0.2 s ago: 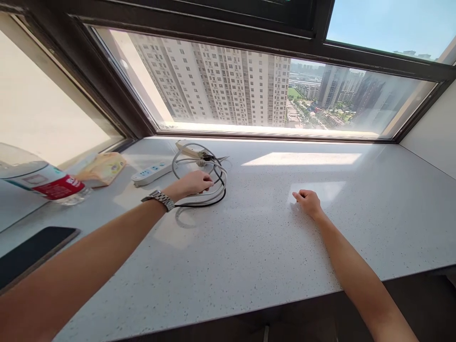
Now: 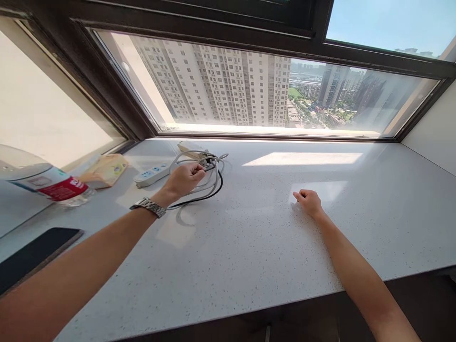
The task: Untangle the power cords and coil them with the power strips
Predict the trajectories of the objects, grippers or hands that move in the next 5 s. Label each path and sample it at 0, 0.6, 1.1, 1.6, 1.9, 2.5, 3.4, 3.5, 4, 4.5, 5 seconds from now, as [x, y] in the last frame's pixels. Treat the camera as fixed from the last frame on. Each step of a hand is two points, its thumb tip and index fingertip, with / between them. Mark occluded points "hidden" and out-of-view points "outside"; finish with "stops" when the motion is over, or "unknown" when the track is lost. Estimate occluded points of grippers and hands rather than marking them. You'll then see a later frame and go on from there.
left hand: [205, 174]/[203, 179] [225, 162]/[222, 161] [216, 161]/[206, 157] [211, 166]/[211, 160] unknown

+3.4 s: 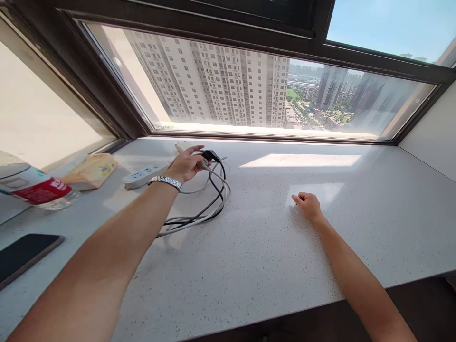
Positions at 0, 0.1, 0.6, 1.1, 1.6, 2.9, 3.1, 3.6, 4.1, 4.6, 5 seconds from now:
beige power strip with black cord: [184, 152] [184, 152] [184, 151] [186, 151] [187, 149] [195, 159] [190, 159] [187, 152] [190, 154] [187, 154] [186, 154]
left hand: [207, 163]/[206, 146] [206, 163]/[206, 147] [212, 160]/[210, 150] [217, 165]/[224, 157] [207, 168]/[205, 170] [153, 121]/[131, 121] [192, 129]/[175, 124] [268, 189]/[259, 188] [236, 262]/[227, 262] [228, 252]/[224, 248] [215, 250]/[209, 251]
right hand: [293, 195]/[302, 205] [293, 195]/[302, 205] [293, 195]/[302, 205] [293, 195]/[302, 205] [293, 195]/[302, 205] [293, 195]/[303, 206] [291, 192]/[297, 204] [251, 225]/[247, 221] [264, 215]/[263, 213] [294, 178]/[284, 187] [320, 165]/[319, 170]

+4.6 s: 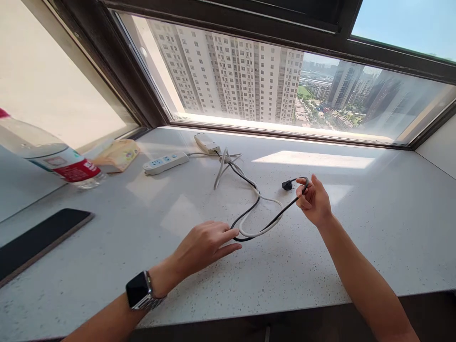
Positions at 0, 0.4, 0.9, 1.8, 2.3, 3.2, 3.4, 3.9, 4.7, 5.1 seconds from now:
beige power strip with black cord: [207, 144] [206, 145] [205, 144] [206, 148] [210, 149] [247, 132] [255, 153] [206, 144] [206, 144] [212, 147]
white power strip with grey cord: [166, 163] [166, 163] [166, 163] [249, 180] [244, 187] [157, 166] [159, 165] [164, 164] [159, 162] [166, 164]
left hand: [239, 243]/[235, 238] [228, 240]/[222, 240] [231, 229]/[234, 214] [189, 160]/[208, 135] [220, 137]/[227, 143] [230, 81]/[225, 94] [212, 62]/[209, 82] [232, 167]/[224, 186] [259, 203]/[264, 225] [198, 163]/[186, 183]
right hand: [309, 176]/[297, 184] [333, 165]/[332, 170] [272, 178]/[274, 175] [259, 201]/[259, 220] [255, 220]/[259, 232] [274, 236]/[275, 243] [274, 235]/[275, 242] [289, 215]/[284, 219] [279, 189]/[274, 184] [288, 195]/[286, 195]

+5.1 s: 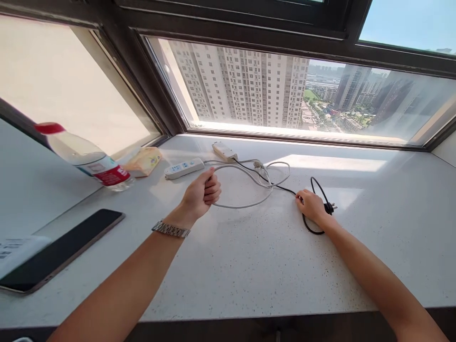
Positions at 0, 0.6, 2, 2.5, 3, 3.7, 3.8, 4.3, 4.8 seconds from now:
beige power strip with black cord: [224, 152] [254, 161] [250, 171] [258, 168] [264, 175] [274, 177] [281, 184] [287, 191] [281, 190]
white power strip with grey cord: [185, 168] [212, 179] [213, 178] [215, 179] [214, 180] [213, 180] [213, 180] [185, 173] [183, 174]
left hand: [213, 167]/[203, 186] [206, 177]/[204, 183] [246, 161]/[245, 166] [260, 172]/[259, 178] [263, 172]/[262, 176] [253, 165]/[254, 169] [249, 161]/[250, 165] [226, 157]/[218, 152] [293, 208]/[292, 191]
right hand: [298, 198]/[295, 198] [342, 186]/[339, 189] [291, 189]/[289, 197] [294, 199]/[287, 206] [306, 185]/[296, 191] [336, 186]/[332, 194] [352, 189]/[348, 198] [356, 215]/[355, 229] [322, 225]/[324, 232]

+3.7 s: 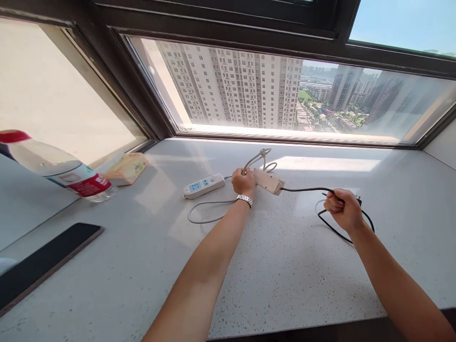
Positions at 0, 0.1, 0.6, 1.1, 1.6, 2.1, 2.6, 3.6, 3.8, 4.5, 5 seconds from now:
beige power strip with black cord: [267, 181] [275, 188] [282, 196] [276, 194] [303, 214] [331, 219] [313, 212] [385, 167] [390, 166] [386, 172] [375, 182]
white power strip with grey cord: [204, 186] [204, 186] [173, 180] [169, 182] stops
left hand: [247, 169]/[248, 173] [242, 165]/[243, 168] [218, 161]/[210, 156] [289, 212]/[287, 194] [320, 240]/[314, 209] [272, 170]/[275, 183] [125, 190]/[111, 204] [217, 185]/[213, 196] [250, 195]/[246, 207] [222, 192]/[218, 200] [273, 228]/[270, 234]
right hand: [331, 190]/[327, 197] [347, 192]/[344, 201] [353, 218]/[352, 233] [318, 230]/[321, 236] [346, 199]/[350, 196] [294, 210]/[295, 205] [378, 200]/[380, 212] [328, 210]/[329, 210] [285, 229]/[288, 202] [296, 220]/[307, 223] [289, 250]/[297, 243]

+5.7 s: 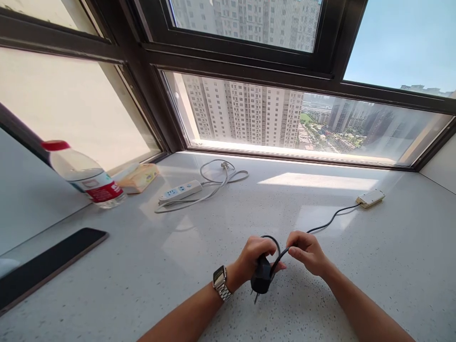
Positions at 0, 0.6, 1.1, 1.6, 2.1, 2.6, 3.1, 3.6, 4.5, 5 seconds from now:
beige power strip with black cord: [370, 199] [368, 199] [369, 199] [363, 203] [355, 210] [342, 218] [307, 227] [324, 205] [297, 210] [273, 187]
left hand: [286, 270]/[270, 261] [245, 221]/[257, 220] [257, 218]/[260, 218] [280, 239]/[282, 233] [242, 208]/[246, 224] [234, 186]/[231, 212] unknown
right hand: [288, 250]/[288, 252] [283, 236]/[285, 249] [288, 232]/[296, 246] [279, 244]/[280, 259] [290, 225]/[305, 236] [291, 229]/[295, 236] [310, 238]/[309, 216] [347, 184]/[340, 176] [297, 181]/[284, 199] [286, 190]/[269, 197]

